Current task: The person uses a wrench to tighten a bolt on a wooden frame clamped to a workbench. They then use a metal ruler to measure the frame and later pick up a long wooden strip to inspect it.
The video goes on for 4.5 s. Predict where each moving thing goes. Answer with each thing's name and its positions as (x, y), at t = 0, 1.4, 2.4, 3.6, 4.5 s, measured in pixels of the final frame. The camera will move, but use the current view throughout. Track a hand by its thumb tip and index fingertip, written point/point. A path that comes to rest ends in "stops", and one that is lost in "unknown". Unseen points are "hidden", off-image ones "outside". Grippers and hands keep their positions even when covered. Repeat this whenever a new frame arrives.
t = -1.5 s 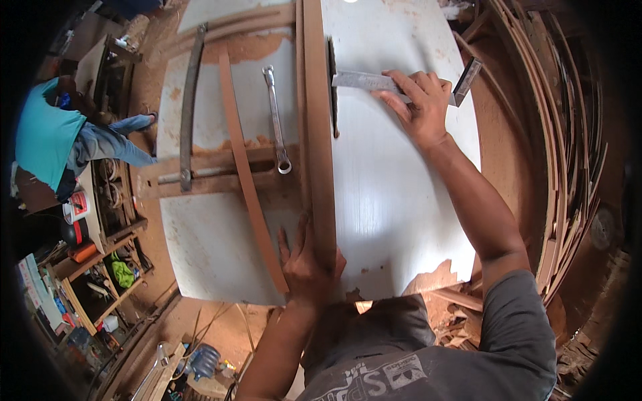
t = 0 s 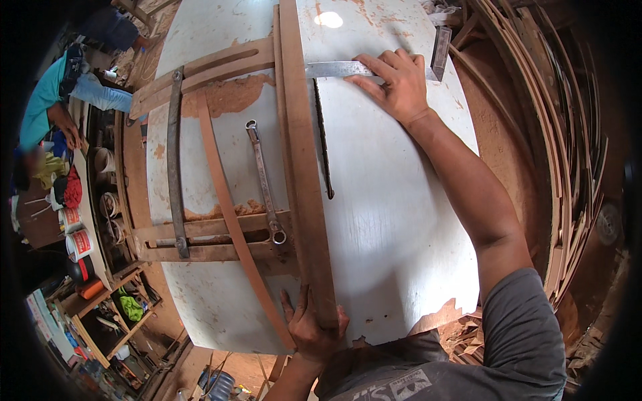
metal try square: (379, 70) (359, 291) (424, 339) (389, 327) (367, 344)
left hand: (338, 308)/(317, 288) (350, 300)/(317, 273) (337, 301)/(317, 281) (335, 304)/(311, 279) (343, 298)/(314, 272)
right hand: (353, 81)/(359, 62) (388, 148)/(395, 125) (371, 166)/(383, 143) (368, 167)/(381, 146) (385, 220)/(389, 198)

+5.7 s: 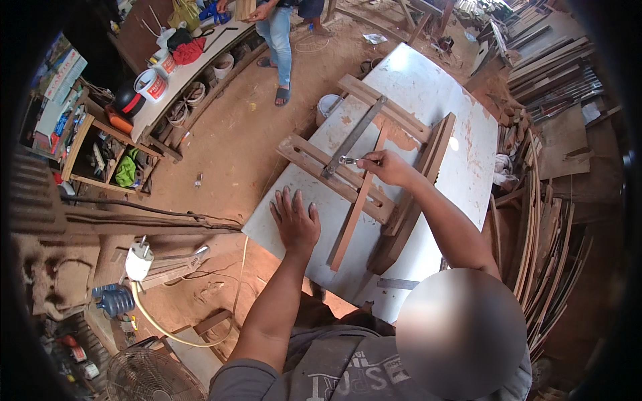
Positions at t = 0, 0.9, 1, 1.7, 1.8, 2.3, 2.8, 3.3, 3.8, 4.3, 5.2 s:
silver ring wrench: (359, 162) (346, 176) (344, 176) (309, 138) (325, 136) (354, 184) (385, 148) (403, 107) (397, 100) (392, 113) (380, 78)
left hand: (311, 206)/(297, 192) (315, 207)/(299, 192) (314, 207)/(298, 192) (315, 208)/(299, 193) (315, 208)/(297, 193) (316, 208)/(299, 192) (314, 210)/(297, 194) (312, 213)/(297, 195) (311, 218)/(297, 197) stops
right hand: (360, 165)/(364, 167) (346, 181)/(348, 178) (347, 185)/(347, 179) (308, 152)/(302, 141) (323, 152)/(319, 137) (354, 195)/(366, 197) (388, 156)/(390, 164) (404, 104)/(410, 118) (395, 100)/(407, 106) (392, 126)/(393, 115) (370, 82)/(375, 80)

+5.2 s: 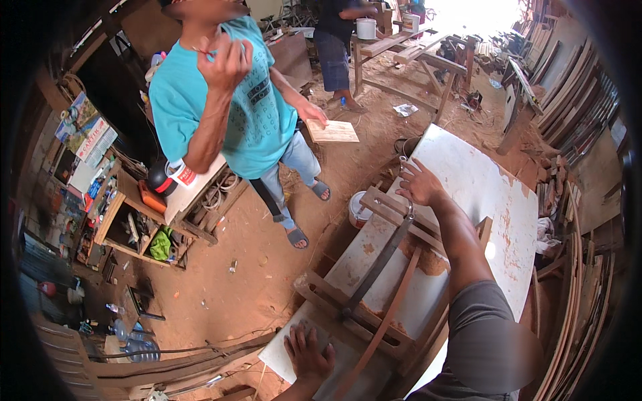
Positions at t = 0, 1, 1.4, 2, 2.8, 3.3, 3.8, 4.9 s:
metal try square: outside outside outside outside outside (400, 390) (351, 345) (169, 390)
silver ring wrench: (407, 185) (436, 204) (426, 235) (428, 279) stops
long thin wooden strip: (387, 321) (387, 321) (387, 321) (387, 321) (374, 301) (358, 294) (348, 311) (344, 317)
left hand: (330, 348)/(312, 330) (328, 346)/(313, 328) (330, 342)/(315, 325) (333, 336)/(320, 323) (336, 350)/(334, 334) (320, 339)/(317, 322) (314, 353)/(310, 340) outside/(155, 394)
right hand: (397, 192)/(402, 185) (426, 196)/(439, 203) (431, 235)/(428, 239) (441, 374)/(461, 356) outside outside/(400, 395) (353, 364)/(352, 355) outside/(168, 391)

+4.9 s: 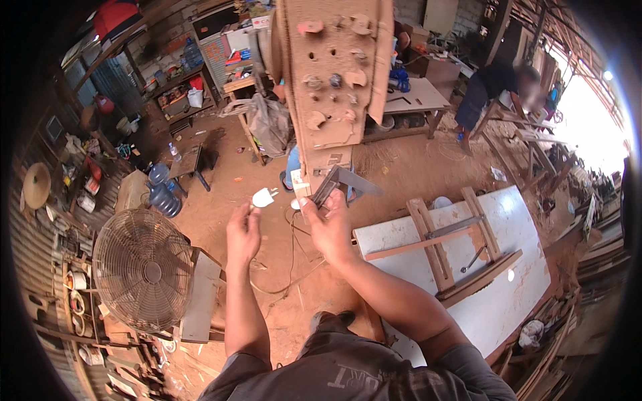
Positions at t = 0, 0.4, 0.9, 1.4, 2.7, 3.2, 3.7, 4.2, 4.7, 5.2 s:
metal try square: (346, 177) (351, 165) (361, 167) (361, 167) (361, 167) (361, 167) (361, 167) (361, 167) (361, 167) hidden
white plug with yellow cord: (263, 197) (281, 189) (285, 190) (286, 189) (278, 186) (335, 180) (360, 173) (369, 184) (369, 184) hidden
left hand: (258, 210)/(255, 197) (286, 197)/(279, 185) (286, 195)/(280, 186) (286, 193)/(283, 187) (271, 188)/(272, 185) (323, 190)/(320, 176) (359, 194)/(354, 175) (457, 365)/(466, 355) (457, 371)/(462, 361) (529, 327)/(529, 321)
right hand: (305, 199)/(316, 187) (321, 197)/(324, 191) (354, 271)/(358, 259) (393, 315)/(391, 310) (420, 363)/(418, 361) (431, 355)/(428, 354) (436, 392)/(433, 390) outside outside (533, 366)/(530, 366)

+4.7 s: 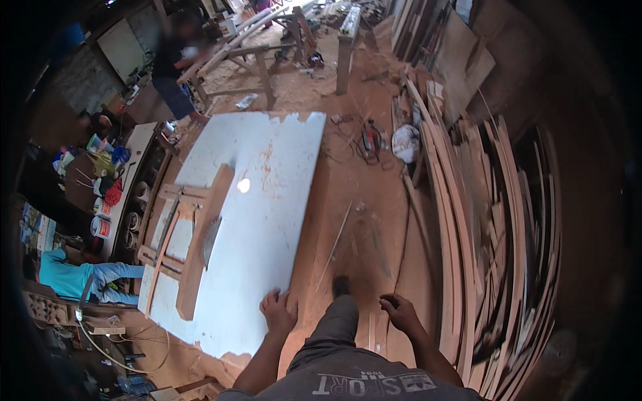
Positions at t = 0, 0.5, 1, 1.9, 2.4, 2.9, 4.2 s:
left hand: (295, 303)/(287, 292) (329, 180)/(324, 174) (316, 126)/(312, 127) (283, 103)/(280, 108) (293, 60)/(291, 64) (290, 55)/(288, 59) (319, 35)/(319, 36)
right hand: (383, 301)/(384, 298) (398, 187)/(400, 188) (376, 110)/(377, 113) (320, 29)/(320, 32) (320, 27)/(323, 31) (320, 15)/(321, 17) (311, 19)/(311, 20)

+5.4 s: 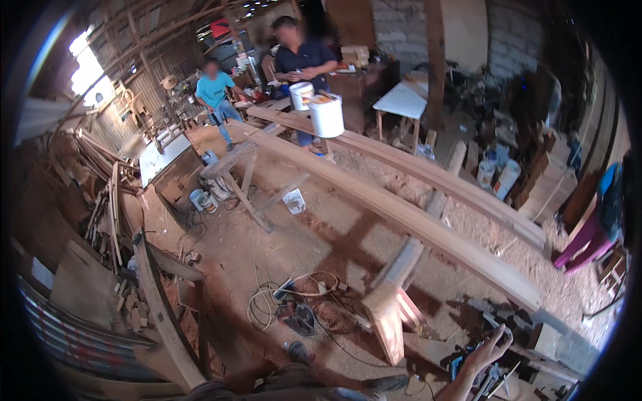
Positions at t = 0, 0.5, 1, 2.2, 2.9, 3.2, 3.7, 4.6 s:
small white cigarette-like stick: (499, 334) (253, 195) (217, 137) hidden hidden hidden hidden hidden
left hand: (279, 366)/(277, 364) (238, 325)/(240, 324) (223, 286)/(227, 290) (166, 214)/(167, 220) (105, 150)/(106, 150) (107, 148)/(108, 147) (123, 177)/(124, 177) (145, 144)/(145, 146)
right hand: (503, 330)/(500, 330) (263, 205)/(264, 205) (223, 136)/(221, 138) (207, 148)/(207, 151) (156, 174)/(158, 170) (153, 173)/(155, 169) (153, 161)/(156, 158) (155, 159)/(156, 159)

